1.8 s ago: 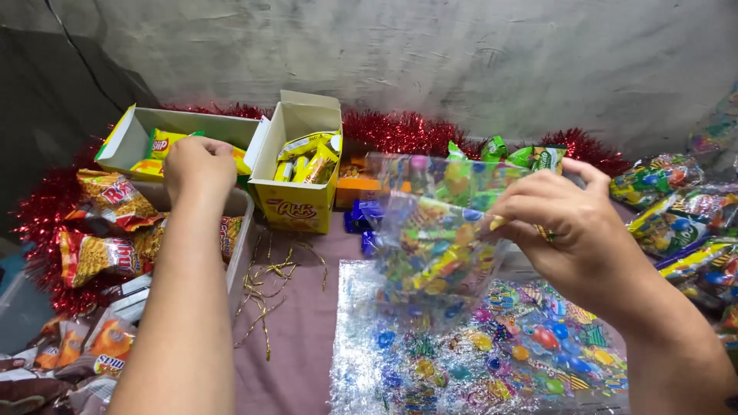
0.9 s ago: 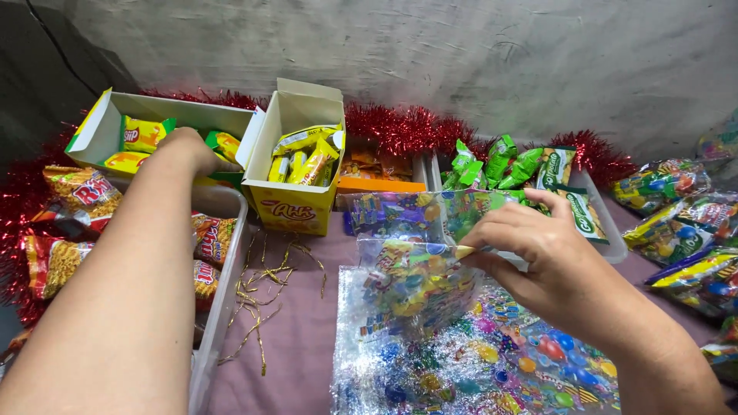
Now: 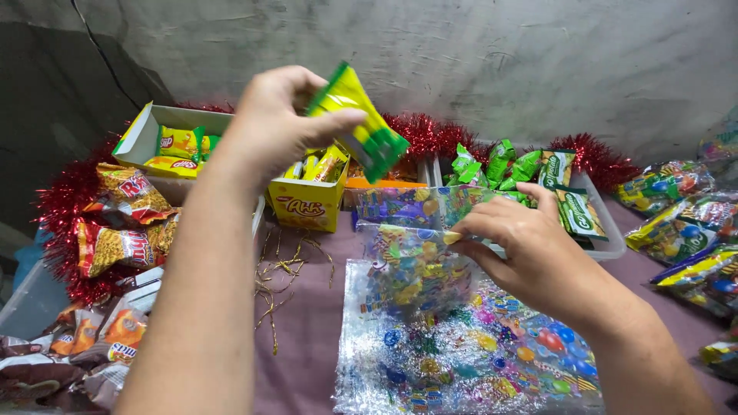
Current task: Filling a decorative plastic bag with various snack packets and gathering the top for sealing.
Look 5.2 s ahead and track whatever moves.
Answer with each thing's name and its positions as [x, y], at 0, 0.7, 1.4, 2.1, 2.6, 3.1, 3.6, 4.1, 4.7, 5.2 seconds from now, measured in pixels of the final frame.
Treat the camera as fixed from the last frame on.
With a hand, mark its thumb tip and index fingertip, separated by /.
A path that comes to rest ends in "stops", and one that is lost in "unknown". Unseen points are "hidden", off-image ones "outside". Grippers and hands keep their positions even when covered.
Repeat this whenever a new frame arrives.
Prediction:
clear balloon-print plastic bag: [417, 263] [424, 280] [427, 277] [428, 255] [433, 270] [447, 253] [455, 268] [443, 297] [429, 279] [405, 287]
left hand: [362, 119]/[342, 104] [434, 241]/[432, 236] [479, 190]/[416, 221] [403, 242]/[345, 180] [427, 244]/[426, 233] [459, 232]/[439, 201] [430, 244]/[434, 217] [445, 259]/[424, 241] [401, 283]/[392, 271] [219, 212]/[209, 200]
right hand: [458, 251]/[455, 248] [458, 257]/[469, 244] [461, 256]/[467, 248] [468, 253]/[476, 250] [466, 246]/[477, 244] [495, 232]/[482, 236] [495, 222]/[487, 217] [468, 238]/[474, 218] [460, 260]/[442, 254] [432, 268]/[414, 266]

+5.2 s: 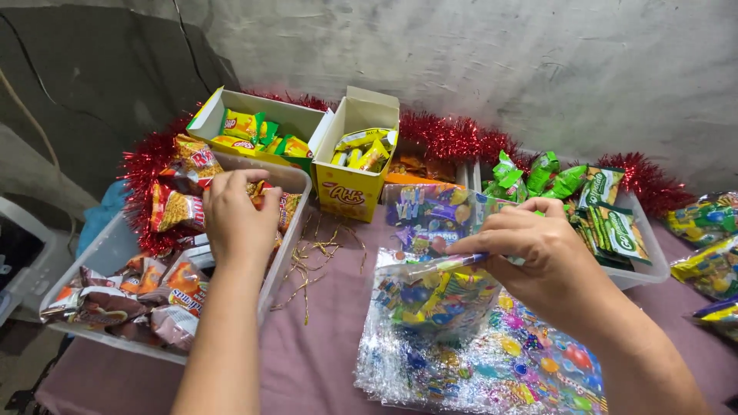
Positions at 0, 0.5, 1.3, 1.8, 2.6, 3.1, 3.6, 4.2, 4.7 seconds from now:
clear balloon-print plastic bag: [438, 277] [433, 279] [432, 276] [434, 291] [436, 292] [438, 282] [446, 273] [453, 282] [456, 281]
orange and red snack packet: hidden hidden [256, 173] [404, 194] hidden hidden hidden hidden hidden
left hand: [272, 190]/[265, 178] [267, 202]/[260, 190] [267, 165]/[239, 171] [418, 177]/[390, 174] [445, 262]/[445, 262] [361, 200]/[329, 189] [421, 243]/[389, 190] [461, 255]/[446, 250] [452, 239]/[456, 232]
right hand: [466, 262]/[449, 257] [456, 261]/[438, 257] [460, 256]/[441, 252] [449, 266]/[445, 239] [456, 266]/[450, 254] [458, 266]/[460, 258] [469, 236]/[468, 225] [481, 262]/[472, 218] [471, 253]/[485, 256]

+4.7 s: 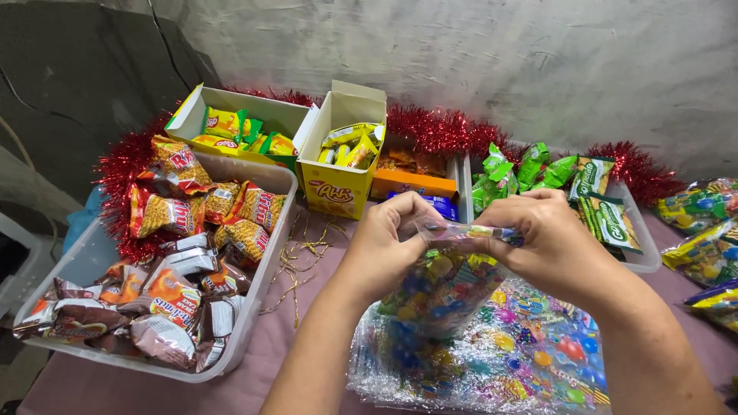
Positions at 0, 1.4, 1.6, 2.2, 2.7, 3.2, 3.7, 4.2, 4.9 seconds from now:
clear balloon-print plastic bag: [444, 277] [449, 286] [448, 287] [446, 291] [464, 290] [454, 287] [460, 282] [486, 286] [518, 261]
brown and orange cream cake packet: [173, 297] hidden hidden [390, 193] [457, 225] hidden hidden hidden hidden
left hand: [439, 234]/[442, 227] [243, 277]/[182, 278] [208, 306]/[194, 284] [404, 195]/[396, 189] [458, 260]/[448, 225] [479, 212]/[462, 230] [386, 224]/[404, 212] [469, 242]/[469, 232] [486, 222]/[454, 187]
right hand: [458, 248]/[473, 251] [464, 256]/[467, 240] [460, 255]/[463, 249] [453, 260]/[454, 246] [485, 268]/[489, 251] [486, 270]/[494, 264] [492, 251]/[489, 256] [523, 223]/[520, 225] [556, 318]/[530, 283]

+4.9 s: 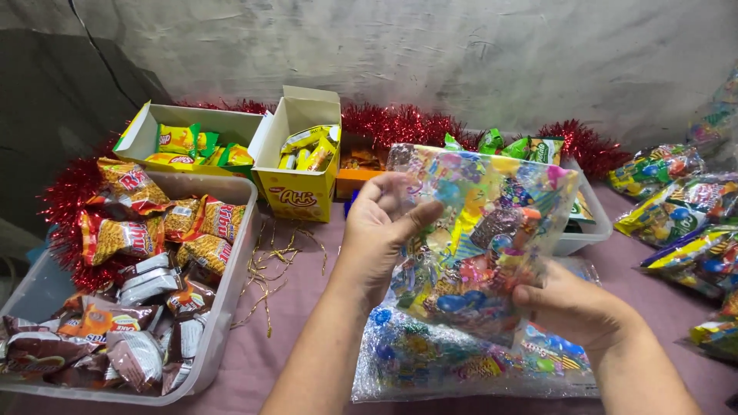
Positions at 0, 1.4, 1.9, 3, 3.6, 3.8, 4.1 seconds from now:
clear balloon-print plastic bag: [475, 242] [470, 250] [491, 235] [472, 220] [479, 232] [467, 235] [474, 221]
left hand: [436, 208]/[407, 178] [449, 261]/[450, 229] [457, 265]/[442, 196] [436, 232]/[427, 199] [460, 279]/[440, 207] [465, 290]/[423, 206] [432, 265]/[435, 202]
right hand: [517, 292]/[493, 262] [515, 276]/[482, 259] [582, 227]/[507, 210] [593, 199]/[534, 187] [539, 220]/[528, 209] [522, 222]/[524, 219] [531, 219]/[507, 207]

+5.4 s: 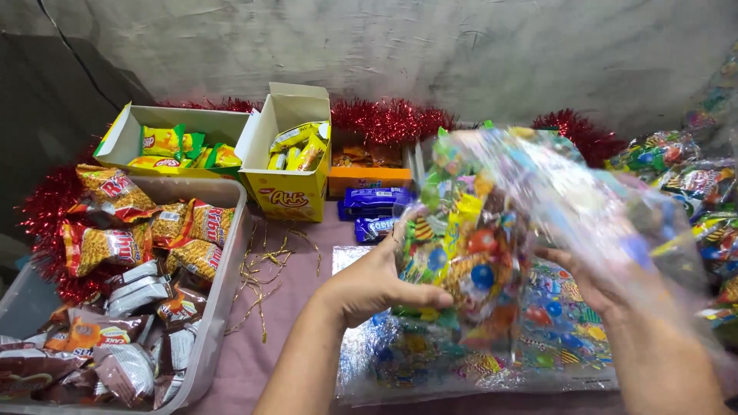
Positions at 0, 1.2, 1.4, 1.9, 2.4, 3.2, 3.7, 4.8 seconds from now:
clear balloon-print plastic bag: [490, 248] [521, 272] [531, 273] [519, 263] [537, 262] [514, 249] [515, 251] [501, 254]
left hand: [443, 300]/[425, 210] [461, 272]/[455, 252] [458, 273]/[461, 246] [452, 231]/[469, 224] [510, 323]/[516, 244] [479, 219]/[484, 218] [473, 221]/[475, 216] [464, 221]/[470, 229]
right hand: [561, 218]/[544, 199] [557, 241]/[548, 213] [557, 225]/[482, 190] [529, 216]/[529, 194] [585, 170]/[593, 177] [575, 202]/[543, 181] [598, 216]/[556, 185] [586, 226]/[589, 212]

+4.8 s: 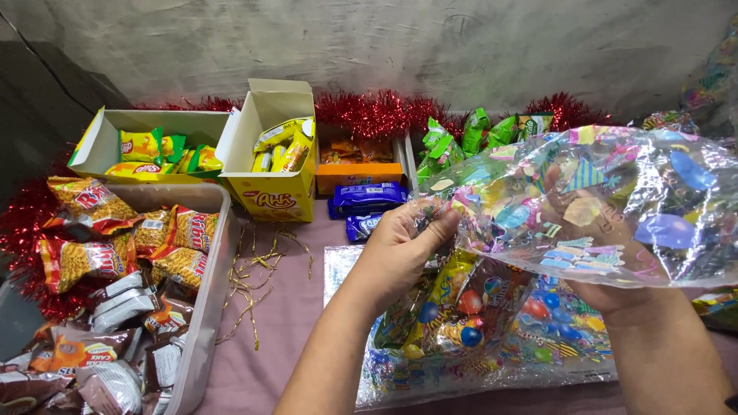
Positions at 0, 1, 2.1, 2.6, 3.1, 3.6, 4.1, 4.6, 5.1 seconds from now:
clear balloon-print plastic bag: [496, 248] [491, 244] [449, 269] [410, 247] [404, 228] [408, 236] [433, 273] [406, 257] [407, 269]
left hand: [457, 215]/[464, 223] [448, 210]/[457, 215] [403, 203]/[420, 208] [378, 201]/[394, 211] [364, 190]/[382, 200] [368, 204]/[378, 210] [396, 229]/[406, 236] [375, 215]/[381, 228] [370, 226]/[378, 236]
right hand: [583, 216]/[586, 202] [574, 190]/[552, 202] [575, 160]/[592, 132] [561, 163]/[579, 158] [550, 158]/[572, 145] [613, 141]/[583, 156] [550, 218]/[514, 197] [591, 178]/[516, 164] [628, 117]/[606, 163]

